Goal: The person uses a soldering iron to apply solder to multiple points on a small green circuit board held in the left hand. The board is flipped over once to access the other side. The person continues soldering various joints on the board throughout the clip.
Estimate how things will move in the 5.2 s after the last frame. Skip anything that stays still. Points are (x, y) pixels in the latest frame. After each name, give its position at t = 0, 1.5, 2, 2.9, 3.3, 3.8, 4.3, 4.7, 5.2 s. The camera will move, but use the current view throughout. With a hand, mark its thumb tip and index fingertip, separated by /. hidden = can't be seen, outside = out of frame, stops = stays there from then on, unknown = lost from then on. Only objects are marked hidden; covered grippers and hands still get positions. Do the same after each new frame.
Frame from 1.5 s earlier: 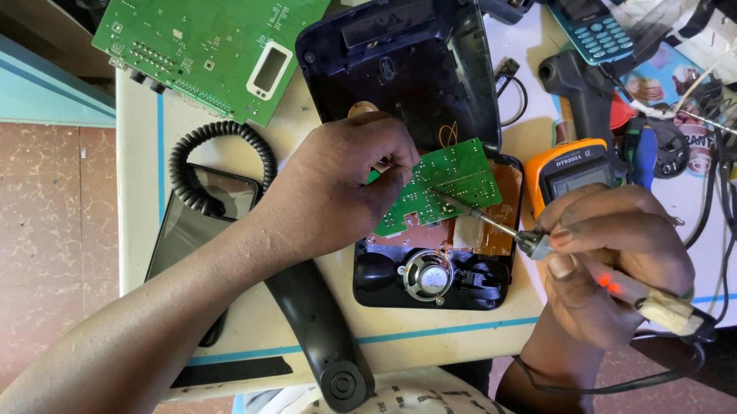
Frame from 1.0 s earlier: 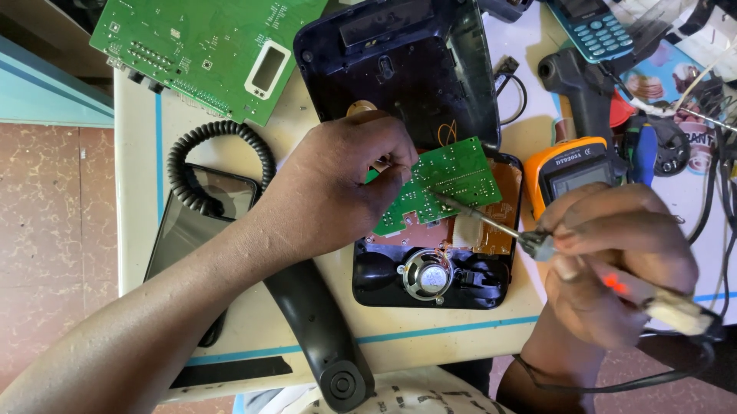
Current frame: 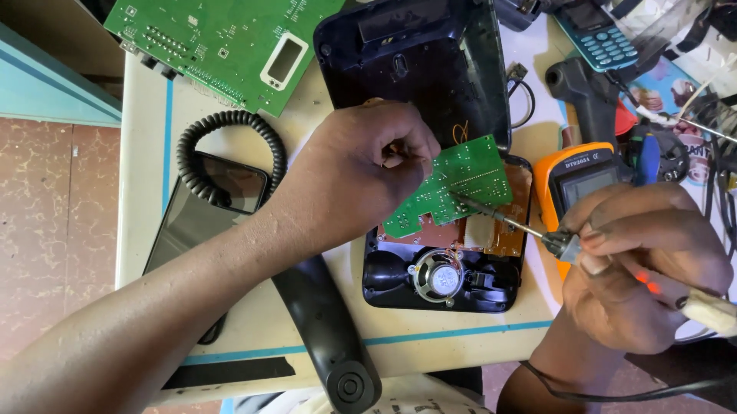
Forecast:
soldering iron: (593, 258) (593, 262) (593, 262) (590, 264) (585, 263) (595, 266) (595, 269) stops
left hand: (416, 162)/(427, 167) (427, 186)/(429, 190) (425, 182)/(426, 188) (420, 185)/(423, 188) (416, 184)/(422, 188) (421, 184)/(421, 190) (425, 187)/(423, 190) (430, 194)/(431, 196) (432, 194)/(429, 196)
right hand: (596, 251)/(598, 243) (598, 253)/(607, 250) (601, 257)/(610, 251) (598, 258)/(607, 255) (585, 255)/(590, 249) (602, 256)/(607, 252) (601, 264)/(608, 255) (600, 265)/(609, 265) (603, 261)/(610, 266)

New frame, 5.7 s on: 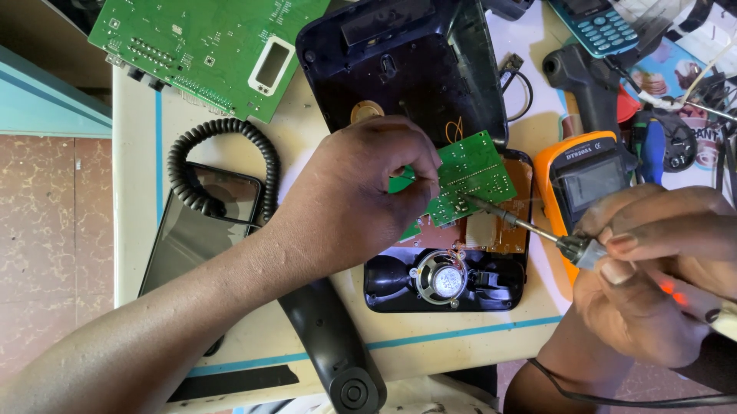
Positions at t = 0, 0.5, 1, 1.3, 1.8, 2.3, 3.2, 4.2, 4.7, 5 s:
right hand: (620, 249)/(629, 248) (616, 250)/(628, 241) (611, 250)/(614, 229) (623, 250)/(630, 246) (612, 256)/(627, 247) (620, 255)/(634, 242) (625, 249)/(636, 242) (628, 250)/(633, 241) (625, 248)/(627, 244) (629, 255)/(617, 261)

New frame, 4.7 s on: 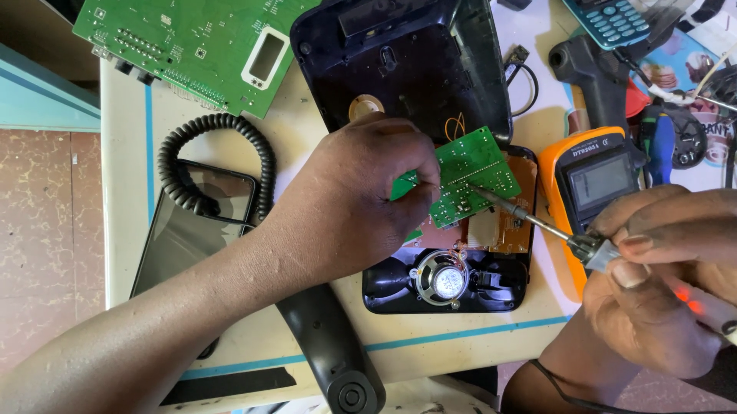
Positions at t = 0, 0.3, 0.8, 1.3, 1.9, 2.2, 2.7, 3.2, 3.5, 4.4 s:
soldering iron: (624, 268) (629, 270) (626, 267) (621, 265) (635, 262) (650, 249) (679, 195) (691, 237) (684, 255) (635, 243)
thin solder wire: (447, 187) (447, 187) (447, 187) (447, 186) (446, 186) (447, 188) (444, 175) (442, 162) (440, 155) (449, 162)
left hand: (420, 191)/(424, 198) (419, 193)/(424, 199) (423, 191)/(426, 195) (421, 191)/(423, 197) (421, 191)/(424, 194) (423, 189)/(426, 196) (423, 172)/(435, 176) (424, 146)/(422, 162) (418, 150)/(419, 159) (418, 157)/(421, 167)
right hand: (634, 250)/(636, 245) (639, 257)/(627, 264) (639, 252)/(640, 245) (636, 249)/(638, 241) (646, 253)/(647, 241) (666, 230)/(669, 224) (669, 165)/(673, 154) (698, 226)/(720, 202) (690, 246)/(703, 223) (642, 226)/(644, 210)

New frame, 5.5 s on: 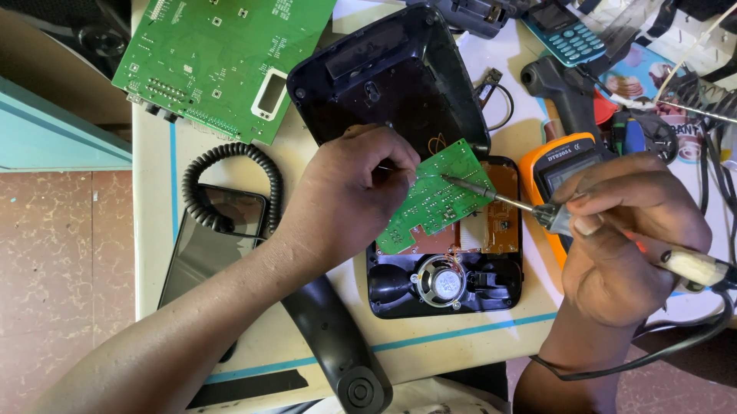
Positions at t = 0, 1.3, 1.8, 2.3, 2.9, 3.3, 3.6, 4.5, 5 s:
soldering iron: (583, 228) (629, 228) (636, 207) (624, 213) (610, 207) (626, 183) (634, 172) (631, 176) (636, 179)
small green circuit board: (432, 197) (432, 197) (432, 197) (432, 197) (432, 197) (432, 197) (443, 183) (400, 144) (400, 146)
thin solder wire: (424, 175) (423, 176) hidden hidden (314, 160) hidden hidden hidden hidden
left hand: (401, 174)/(409, 181) (400, 176)/(408, 177) (379, 162)/(376, 175) (255, 125)/(251, 128) (295, 149)/(299, 161) (408, 184)/(387, 177) (442, 216)/(426, 199) (384, 130)/(391, 116) (375, 137)/(397, 116)
right hand: (580, 213)/(585, 200) (641, 211)/(640, 210) (640, 184)/(649, 168) (627, 193)/(627, 178) (616, 187)/(614, 171) (636, 166)/(629, 142) (648, 163)/(626, 143) (611, 190)/(612, 159) (623, 194)/(621, 162)

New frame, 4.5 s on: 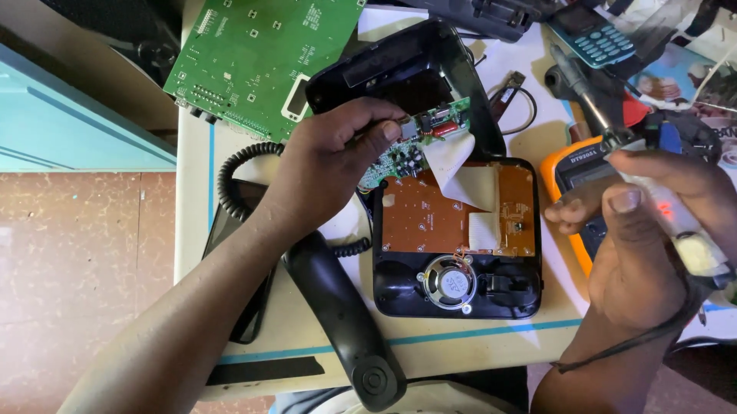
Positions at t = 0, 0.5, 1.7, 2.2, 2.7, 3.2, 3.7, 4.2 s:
soldering iron: (639, 175) (646, 178) (633, 194) (565, 241) (506, 250) stops
left hand: (395, 130)/(402, 117) (388, 137)/(409, 118) (391, 148)/(399, 118) stops
right hand: (617, 188)/(621, 158) (631, 192)/(631, 162) (630, 215)/(616, 186) (548, 238)/(517, 224) (481, 272)/(470, 228) (476, 252)/(464, 226) (479, 255)/(466, 225) (486, 258)/(468, 229)

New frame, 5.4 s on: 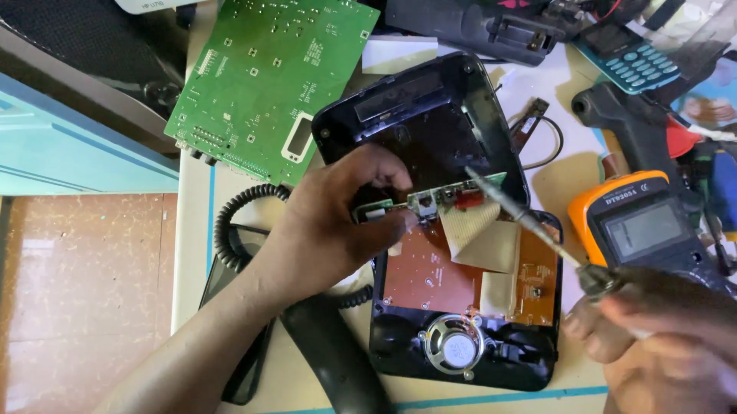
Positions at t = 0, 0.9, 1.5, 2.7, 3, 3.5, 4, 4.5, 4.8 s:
soldering iron: (628, 308) (719, 152) (710, 336) (676, 317) (668, 319) (669, 320) (666, 321) (668, 324) (666, 328)
small green circuit board: (432, 200) (459, 243) (457, 246) (455, 250) stops
left hand: (403, 215)/(401, 196) (438, 294)/(439, 233) (444, 304)/(444, 238) (453, 309)/(447, 247) (451, 312)/(446, 250) (452, 312)/(445, 249) (454, 312)/(441, 250) (456, 318)/(440, 251) (447, 315)/(439, 258)
right hand: (665, 355)/(612, 318) outside outside outside/(713, 325) outside/(713, 332) outside/(721, 339) outside/(717, 338) outside/(714, 343) outside/(702, 337)

